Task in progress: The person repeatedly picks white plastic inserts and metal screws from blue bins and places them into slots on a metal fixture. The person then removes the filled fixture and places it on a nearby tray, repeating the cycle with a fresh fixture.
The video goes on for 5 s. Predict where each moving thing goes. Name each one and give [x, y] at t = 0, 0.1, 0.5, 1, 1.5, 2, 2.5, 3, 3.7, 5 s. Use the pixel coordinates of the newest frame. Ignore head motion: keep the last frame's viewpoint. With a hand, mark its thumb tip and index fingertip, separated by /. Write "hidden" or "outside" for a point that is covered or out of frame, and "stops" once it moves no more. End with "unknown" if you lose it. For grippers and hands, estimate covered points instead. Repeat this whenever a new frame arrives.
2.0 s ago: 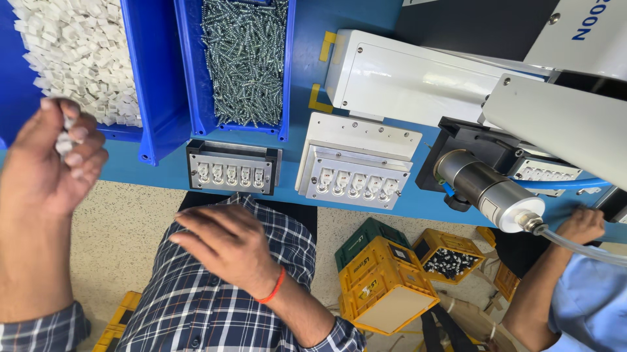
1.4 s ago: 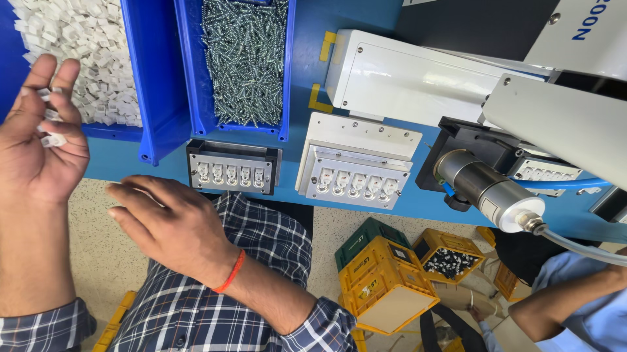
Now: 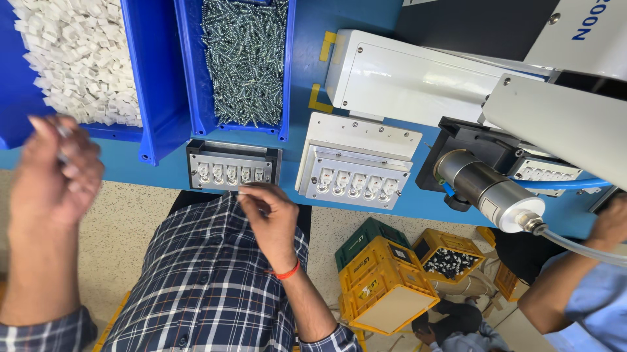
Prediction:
handful of white plastic inserts: [64, 145] [93, 174] [142, 207] [172, 209] [190, 208] [202, 205] [178, 214] [186, 210] [188, 199] [179, 204]
left hand: [34, 125]/[65, 141] [75, 158]/[98, 168] [139, 193]/[152, 192] [172, 196]/[183, 197] [196, 198]/[203, 198] [203, 191]/[222, 189] [175, 190]/[191, 201] [183, 197]/[194, 203] [186, 186]/[205, 180] [172, 196]/[187, 197]
right hand: [241, 197]/[240, 189] [254, 192]/[254, 185] [259, 182]/[261, 176] [259, 179]/[259, 172] [257, 182]/[261, 171] [247, 186]/[246, 177] [244, 178]/[245, 172] [239, 176]/[235, 172] [235, 182]/[234, 175] [230, 174]/[229, 171]

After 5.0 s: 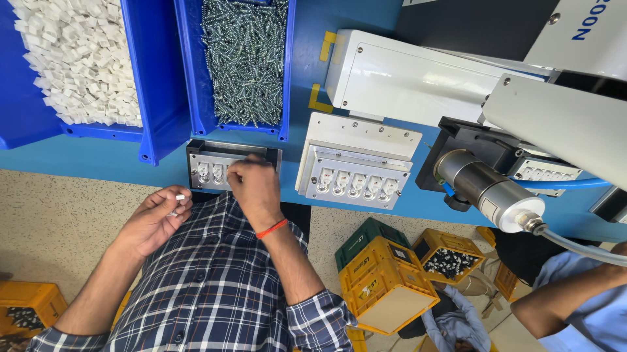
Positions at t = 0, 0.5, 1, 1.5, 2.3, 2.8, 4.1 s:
handful of white plastic inserts: [178, 203] [183, 203] [170, 200] [168, 193] hidden hidden hidden
left hand: [172, 195]/[187, 197] [180, 192]/[195, 186] [168, 189]/[181, 188] [169, 194]/[177, 186] [40, 149]/[19, 126] [144, 185]/[146, 178] [177, 181]/[195, 173]
right hand: [230, 174]/[228, 171] [205, 187]/[201, 180] [214, 173]/[214, 169] [198, 185]/[201, 168] [200, 173]/[198, 168] [200, 171]/[199, 168] [258, 184]/[249, 170]

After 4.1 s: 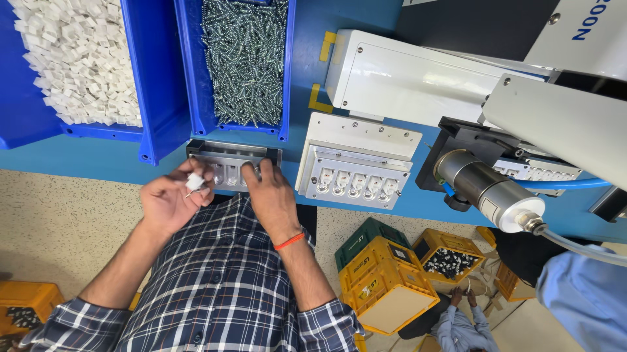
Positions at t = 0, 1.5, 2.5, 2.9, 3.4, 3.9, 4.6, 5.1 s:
metal five-slot fixture plate: [231, 174] [231, 175] [482, 201] [473, 199] [368, 198] [360, 185] [365, 182] [365, 182]
metal five-slot fixture plate: [358, 184] [358, 184] [370, 206] [222, 192] [233, 175] stops
left hand: [177, 180]/[196, 173] [177, 170]/[156, 151] [356, 208]/[383, 186] [233, 215]/[238, 171] [236, 191]/[247, 156] [288, 217]/[310, 212] [262, 181]/[257, 154] [265, 104]/[272, 85]
right hand: [258, 183]/[249, 169] [213, 169]/[207, 150] [470, 208]/[487, 195] [462, 202]/[478, 184] [354, 214]/[367, 172] [343, 211]/[359, 161] [503, 121]/[551, 83] [414, 218]/[422, 210]

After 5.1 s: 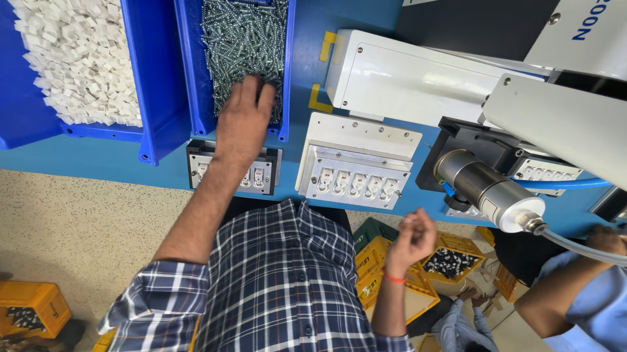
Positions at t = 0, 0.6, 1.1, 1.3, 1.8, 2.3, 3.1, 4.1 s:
bunch of metal screws: hidden [245, 89] [223, 154] [222, 187] [214, 195] [217, 210] [191, 200] [214, 218]
left hand: [260, 105]/[268, 86] [237, 90]/[247, 82] [222, 154]/[225, 145] [222, 182]/[229, 176] [201, 190]/[223, 187] [218, 218]/[224, 211] [189, 202]/[201, 201] [215, 226]/[225, 224]
right hand: [410, 219]/[419, 211] [345, 223]/[348, 219] [277, 245]/[283, 235] [241, 219]/[245, 200] [227, 206]/[223, 187] [227, 225]/[225, 205] [256, 191]/[257, 185] [222, 229]/[219, 224]

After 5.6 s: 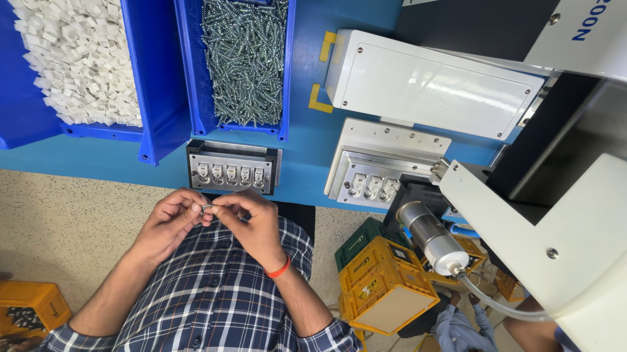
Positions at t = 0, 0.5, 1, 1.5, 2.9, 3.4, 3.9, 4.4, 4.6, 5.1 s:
bunch of metal screws: [204, 207] [186, 199] [190, 201] [194, 204] [187, 192] [184, 192] [182, 190] [189, 198] [186, 191] [146, 197]
left hand: [197, 207]/[206, 204] [183, 201]/[190, 195] [189, 203]/[198, 199] [197, 207]/[207, 206] [184, 194]/[194, 191] [181, 193]/[191, 191] [177, 191]/[187, 189] [191, 200]/[200, 200] [180, 192]/[193, 187] [145, 201]/[149, 188]
right hand: [216, 209]/[217, 202] [233, 182]/[232, 175] [234, 181]/[233, 175] [202, 214]/[197, 208] [223, 184]/[221, 176] [226, 183]/[223, 174] [222, 182]/[220, 173] [196, 205]/[194, 198] [201, 198]/[199, 190] [203, 183]/[203, 177]

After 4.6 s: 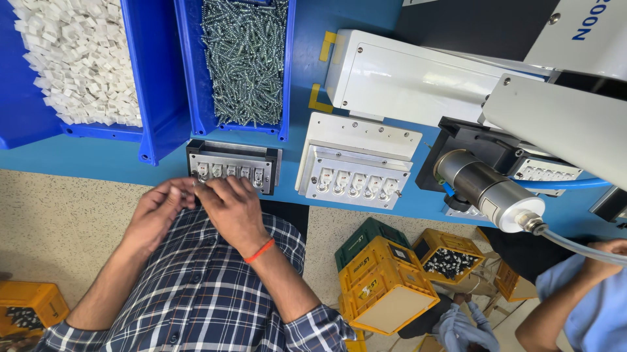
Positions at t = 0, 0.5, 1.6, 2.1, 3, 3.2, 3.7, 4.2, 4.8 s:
bunch of metal screws: [186, 191] [146, 197] hidden hidden hidden hidden hidden hidden hidden
handful of white plastic inserts: hidden hidden [90, 71] [60, 73] [173, 206] [171, 199] [178, 202] [180, 202] [190, 203]
left hand: [180, 192]/[193, 187] [145, 200]/[149, 187] [74, 46]/[84, 31] [44, 71]/[59, 91] [167, 199]/[191, 194] [167, 194]/[189, 184] [173, 194]/[187, 197] [176, 196]/[188, 197] [201, 204]/[212, 202]
right hand: [201, 198]/[199, 189] [204, 183]/[204, 176] [221, 216]/[228, 204] [212, 218]/[218, 201] [221, 201]/[220, 194] [251, 186]/[252, 178] [256, 181]/[257, 174] [256, 177]/[257, 170] [217, 211]/[215, 202]

